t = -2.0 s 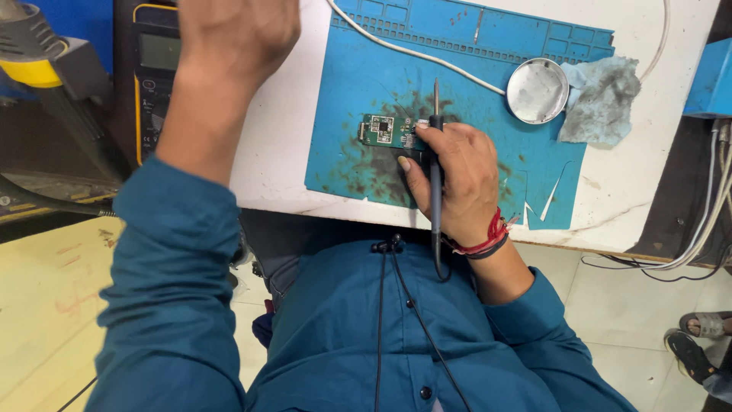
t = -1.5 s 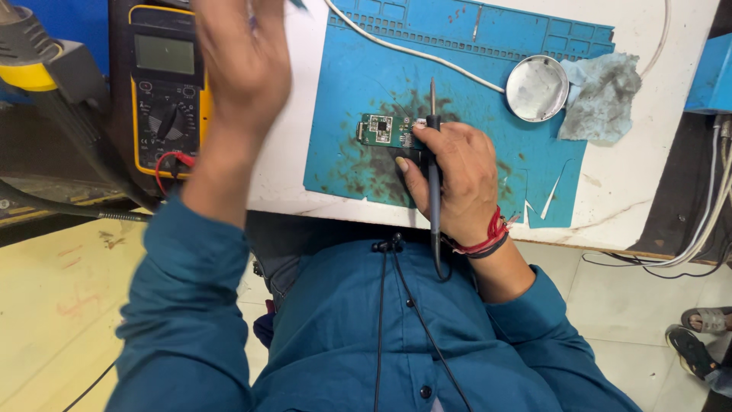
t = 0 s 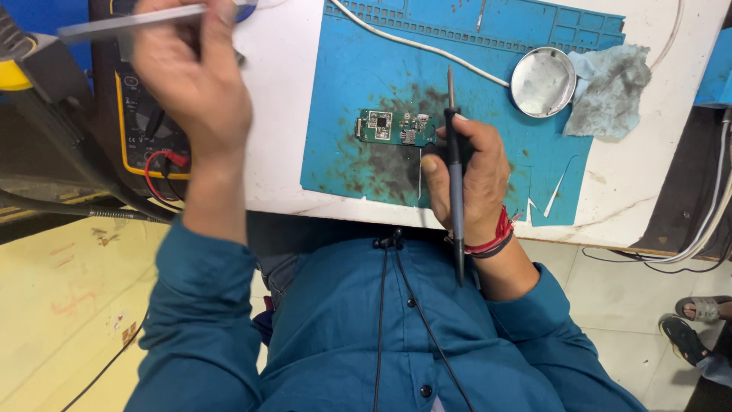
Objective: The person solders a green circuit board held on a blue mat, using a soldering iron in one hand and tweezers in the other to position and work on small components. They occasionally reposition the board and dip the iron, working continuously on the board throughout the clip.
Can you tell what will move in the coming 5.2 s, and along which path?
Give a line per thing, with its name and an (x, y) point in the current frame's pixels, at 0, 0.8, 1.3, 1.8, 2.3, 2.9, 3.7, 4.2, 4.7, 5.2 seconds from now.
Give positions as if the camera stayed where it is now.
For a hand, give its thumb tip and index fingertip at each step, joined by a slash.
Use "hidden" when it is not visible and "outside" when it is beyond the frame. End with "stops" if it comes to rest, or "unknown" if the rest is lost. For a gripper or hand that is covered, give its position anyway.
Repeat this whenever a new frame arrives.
grey soldering iron: (455, 172) (483, 189) (478, 189) (475, 189) (473, 192) stops
metal tweezers: (154, 17) (347, 116) stops
left hand: (228, 5)/(220, 11) (386, 121)/(382, 116) stops
right hand: (424, 149)/(460, 113) (443, 151)/(444, 147) (437, 152)/(440, 148) (435, 151)/(438, 150) (433, 153)/(438, 155) stops

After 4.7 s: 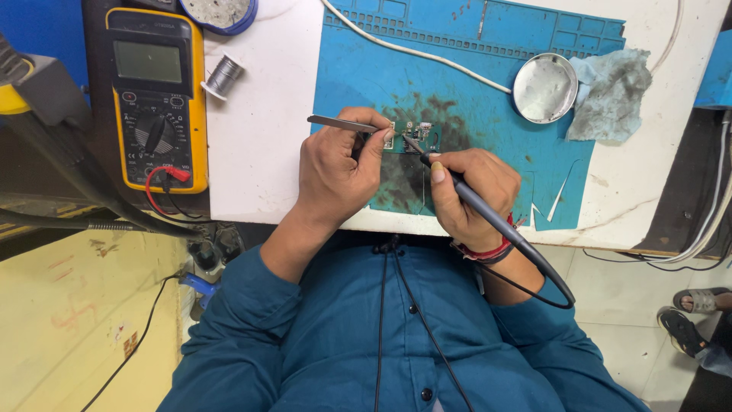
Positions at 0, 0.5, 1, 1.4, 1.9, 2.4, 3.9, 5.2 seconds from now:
grey soldering iron: (476, 200) (474, 201) (456, 200) (445, 185) (459, 193) (443, 187) (467, 206) (465, 204)
left hand: (388, 128)/(383, 125) (386, 127)/(382, 124) (394, 142)/(387, 132) (384, 141)/(380, 138) (382, 140)/(381, 139) (382, 141)/(383, 138) (386, 127)/(379, 121) (385, 127)/(378, 120)
right hand: (434, 163)/(439, 161) (434, 164)/(436, 164) (431, 158)/(433, 144) (431, 153)/(432, 129) (442, 153)/(449, 135) (422, 161)/(424, 132) (431, 172)/(438, 172) (431, 171)/(436, 171)

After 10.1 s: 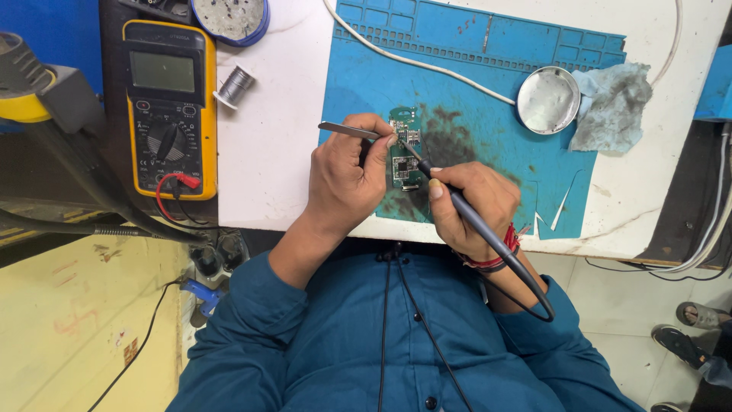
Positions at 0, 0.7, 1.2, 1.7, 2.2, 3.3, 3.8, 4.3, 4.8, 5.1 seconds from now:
grey soldering iron: (467, 212) (467, 213) (466, 212) (467, 212) (467, 212) (504, 202) (497, 201) stops
right hand: (435, 180)/(440, 175) (436, 180)/(440, 177) (436, 180)/(439, 177) (435, 180)/(440, 177) (434, 179)/(438, 176) (451, 167)/(457, 168) (445, 165)/(451, 166) stops

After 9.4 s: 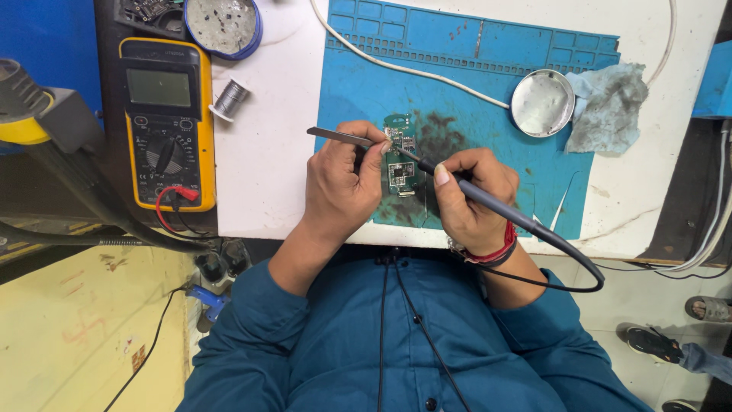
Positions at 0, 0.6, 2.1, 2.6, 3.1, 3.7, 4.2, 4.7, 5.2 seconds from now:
grey soldering iron: (492, 204) (492, 204) (484, 216) (480, 216) (469, 212) (462, 219) stops
right hand: (439, 166)/(448, 169) (440, 167)/(448, 170) (431, 172)/(441, 175) (432, 175)/(441, 177) (433, 176)/(446, 164) (422, 179)/(430, 177) stops

